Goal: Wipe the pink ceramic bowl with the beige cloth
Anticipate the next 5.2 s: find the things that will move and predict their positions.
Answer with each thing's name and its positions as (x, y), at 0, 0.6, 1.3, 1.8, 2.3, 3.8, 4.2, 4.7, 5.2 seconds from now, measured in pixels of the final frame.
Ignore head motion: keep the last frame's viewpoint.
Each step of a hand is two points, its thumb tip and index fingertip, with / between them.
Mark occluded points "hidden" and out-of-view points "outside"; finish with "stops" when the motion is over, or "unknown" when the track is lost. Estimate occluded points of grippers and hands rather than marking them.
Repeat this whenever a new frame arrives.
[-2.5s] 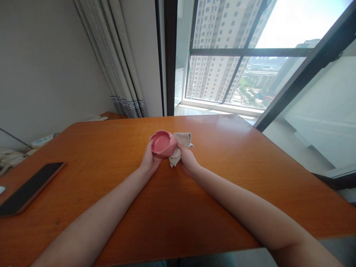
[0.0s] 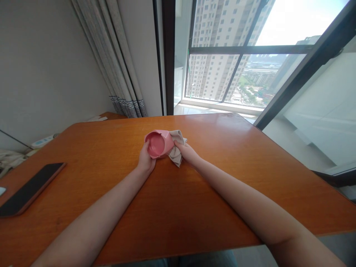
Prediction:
pink ceramic bowl: (159, 145) (166, 148) (210, 130) (217, 133) stops
beige cloth: (177, 147) (185, 143) (182, 145) (180, 146) (179, 147) (172, 145) (171, 148) stops
left hand: (150, 140)/(154, 137) (158, 141)/(161, 139) (172, 157)/(175, 151) (171, 157)/(171, 156) (165, 150)/(166, 150) (141, 139)/(140, 140) (172, 153)/(176, 147) (157, 145)/(156, 142) (152, 144)/(150, 139)
right hand: (173, 141)/(171, 142) (173, 143)/(173, 134) (222, 124)/(218, 123) (226, 127)/(222, 128) (225, 129)/(222, 130) (172, 154)/(171, 146) (175, 148)/(173, 146) (179, 146)/(186, 138) (183, 143)/(189, 137)

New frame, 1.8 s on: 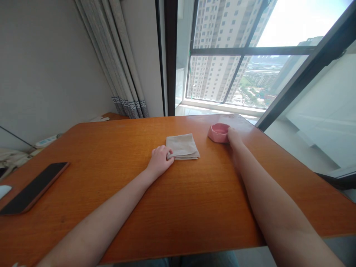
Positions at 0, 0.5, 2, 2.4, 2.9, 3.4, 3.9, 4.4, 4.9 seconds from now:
beige cloth: (182, 147) (181, 147) (174, 145) (174, 148) stops
left hand: (173, 157)/(173, 156) (167, 151)/(168, 150) (144, 139)/(142, 140) (174, 153)/(178, 147) (159, 145)/(158, 142) (154, 145)/(152, 139) (151, 145)/(153, 145) (153, 145)/(154, 143) (150, 145)/(150, 138)
right hand: (228, 128)/(224, 129) (227, 130)/(223, 131) (174, 154)/(173, 146) (177, 148)/(175, 147) (181, 146)/(188, 138) (185, 144)/(190, 137) (184, 144)/(186, 140) (184, 144)/(186, 141) (181, 147)/(181, 146)

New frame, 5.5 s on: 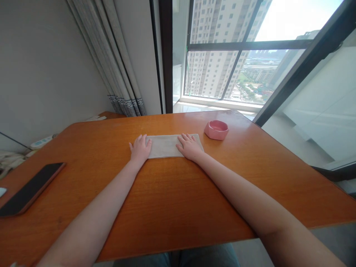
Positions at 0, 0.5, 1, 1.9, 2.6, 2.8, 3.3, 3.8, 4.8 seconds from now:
beige cloth: (170, 146) (175, 143) (159, 145) (161, 144) (172, 153) (199, 157) (231, 155) (236, 155) (236, 155)
left hand: (150, 140)/(147, 136) (155, 143)/(149, 130) (140, 138)/(132, 128) (168, 154)/(173, 143) (157, 143)/(156, 138) (160, 147)/(158, 141) (161, 147)/(162, 142) (166, 156)/(170, 154) (167, 156)/(171, 155)
right hand: (177, 144)/(178, 137) (180, 142)/(183, 135) (172, 152)/(172, 149) (172, 141)/(168, 136) (175, 156)/(178, 157) (206, 162)/(208, 162) (226, 151)/(222, 152) (167, 152)/(160, 147) (167, 153)/(161, 147)

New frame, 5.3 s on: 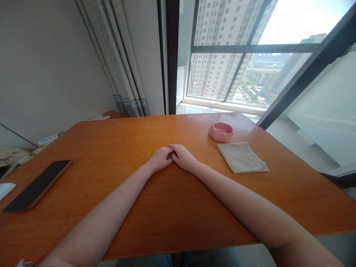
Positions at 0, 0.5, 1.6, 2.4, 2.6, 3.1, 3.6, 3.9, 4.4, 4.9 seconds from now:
pink ceramic bowl: (221, 133) (222, 132) (172, 138) (116, 138) stops
beige cloth: (242, 158) (242, 158) (242, 158) (242, 158) (242, 158) (242, 158) (238, 159) (208, 159) (155, 167) (106, 169)
left hand: (173, 157)/(176, 156) (172, 152)/(176, 151) (174, 151)/(171, 149) (129, 142)/(125, 141) (127, 143)/(122, 141) (127, 143)/(122, 140) (165, 149)/(169, 146) (191, 172)/(196, 167) (151, 172)/(151, 169) (104, 167)/(104, 166)
right hand: (173, 154)/(166, 148) (207, 139)/(211, 126) (173, 152)/(172, 146) (179, 152)/(172, 143) (179, 152)/(172, 141) (187, 144)/(184, 137) (227, 149)/(229, 150) (199, 149)/(199, 150) (192, 144)/(187, 143) (188, 144)/(185, 144)

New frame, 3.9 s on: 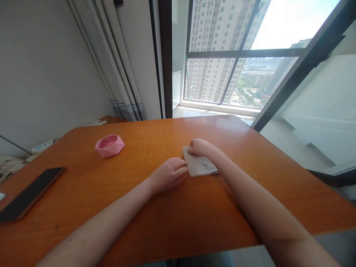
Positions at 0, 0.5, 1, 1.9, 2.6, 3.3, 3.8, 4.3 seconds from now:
pink ceramic bowl: (110, 145) (110, 145) (110, 145) (110, 145) (110, 145) (110, 145) (110, 146) (142, 138)
beige cloth: (200, 162) (147, 172) (99, 176) (94, 177) stops
left hand: (183, 176)/(188, 171) (145, 177)/(144, 175) (98, 173)/(97, 173) (174, 156)/(174, 157) (174, 156)/(174, 158) (172, 152)/(175, 151) (119, 146)/(110, 141) (149, 146)/(146, 144)
right hand: (192, 152)/(193, 154) (186, 148)/(181, 147) (182, 148)/(179, 148) (175, 151)/(177, 153) (176, 152)/(177, 154) (175, 152)/(176, 153) (176, 152)/(174, 152) (181, 143)/(177, 139)

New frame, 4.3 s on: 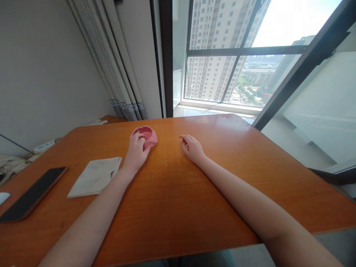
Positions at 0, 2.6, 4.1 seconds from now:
pink ceramic bowl: (144, 138) (168, 148) (159, 145)
beige cloth: (96, 177) (187, 123) (173, 147)
left hand: (151, 145)/(148, 144) (154, 150)/(153, 148) (162, 153)/(151, 141)
right hand: (182, 143)/(179, 138) (189, 130)/(182, 127) (168, 155)/(169, 158)

